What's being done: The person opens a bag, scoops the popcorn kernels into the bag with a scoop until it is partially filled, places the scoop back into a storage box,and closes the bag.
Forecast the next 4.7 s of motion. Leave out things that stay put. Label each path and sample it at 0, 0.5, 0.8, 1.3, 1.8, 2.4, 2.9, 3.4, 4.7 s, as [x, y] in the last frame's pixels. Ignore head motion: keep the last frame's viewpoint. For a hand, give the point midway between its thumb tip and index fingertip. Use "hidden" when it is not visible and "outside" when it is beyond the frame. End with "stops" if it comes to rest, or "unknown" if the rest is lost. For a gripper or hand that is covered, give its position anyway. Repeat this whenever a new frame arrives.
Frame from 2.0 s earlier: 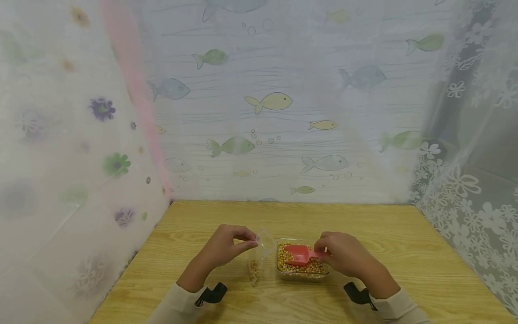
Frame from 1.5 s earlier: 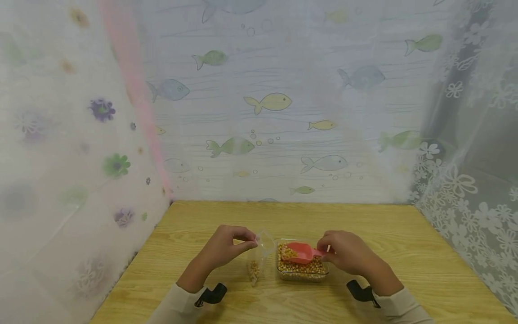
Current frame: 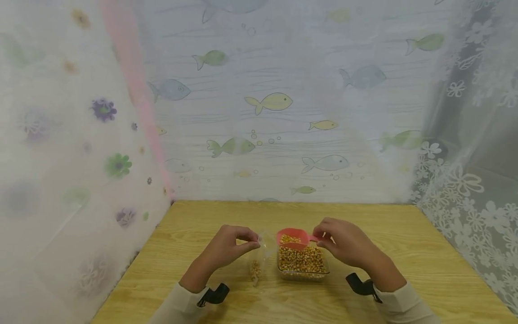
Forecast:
red plastic scoop: [295, 239] [289, 235] [285, 236] [284, 237] [283, 239] [281, 237] [280, 237] [279, 232] [308, 244]
right hand: [313, 242] [306, 236] [302, 234] [300, 235] [299, 234] [298, 232] [295, 230] [295, 224] [325, 242]

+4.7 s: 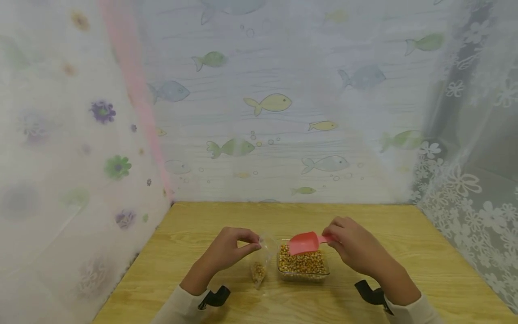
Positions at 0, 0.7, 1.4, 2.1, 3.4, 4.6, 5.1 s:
red plastic scoop: [306, 243] [326, 248] [323, 257] [315, 262] [301, 261] [304, 257] [305, 253]
right hand: [323, 241] [340, 246] [333, 254] [327, 261] [314, 262] [317, 258] [320, 256]

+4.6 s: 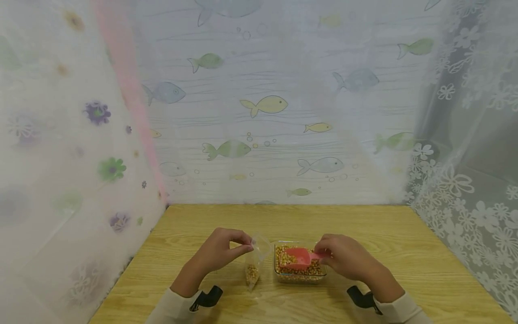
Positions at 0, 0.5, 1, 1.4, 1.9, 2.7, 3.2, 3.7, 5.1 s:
red plastic scoop: [300, 258] [301, 254] [298, 248] [292, 243] [284, 241] [276, 241] [273, 241] stops
right hand: [314, 259] [316, 257] [316, 250] [309, 245] [300, 238] [291, 234] stops

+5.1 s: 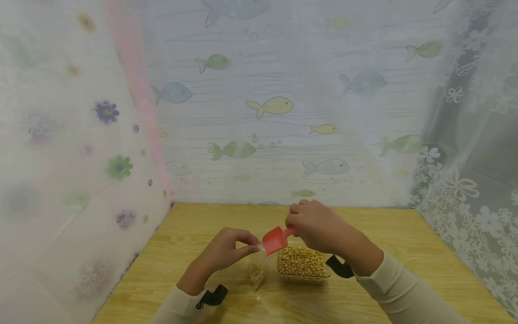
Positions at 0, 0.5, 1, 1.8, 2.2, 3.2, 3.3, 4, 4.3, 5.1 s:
red plastic scoop: [276, 239] [280, 241] [284, 240] [302, 250] [312, 252] [306, 253] [305, 253] [300, 256] stops
right hand: [291, 233] [295, 237] [301, 240] [318, 249] [328, 252] [319, 253] [317, 253] [311, 255] [313, 257] [315, 258]

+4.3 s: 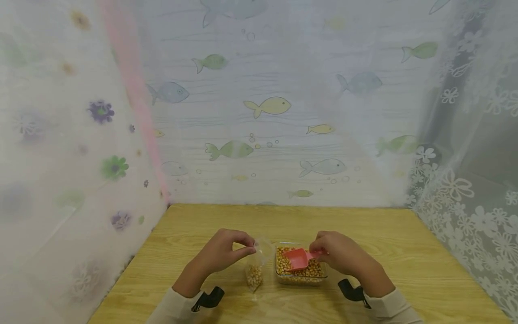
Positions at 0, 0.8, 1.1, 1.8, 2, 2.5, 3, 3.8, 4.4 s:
red plastic scoop: [299, 258] [300, 260] [300, 256] [297, 249] [295, 244] [284, 241] [279, 244] [274, 243] [274, 244]
right hand: [310, 258] [313, 259] [314, 257] [314, 249] [313, 245] [300, 240] [295, 241] [291, 239] [291, 240]

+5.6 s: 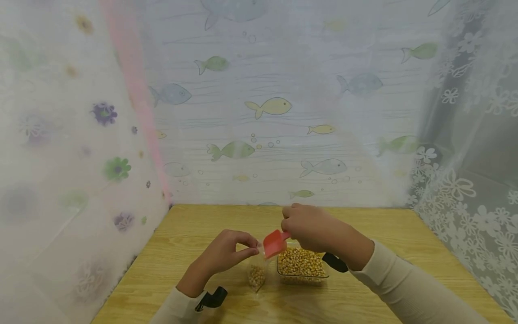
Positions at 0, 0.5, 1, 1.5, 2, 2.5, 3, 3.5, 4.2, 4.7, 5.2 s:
red plastic scoop: [276, 243] [282, 245] [289, 247] [304, 253] [316, 254] [316, 256] [303, 259] [300, 260] [308, 260] stops
right hand: [290, 237] [298, 240] [306, 248] [320, 253] [330, 253] [328, 254] [317, 259] [314, 260] [319, 260] [319, 265] [322, 264]

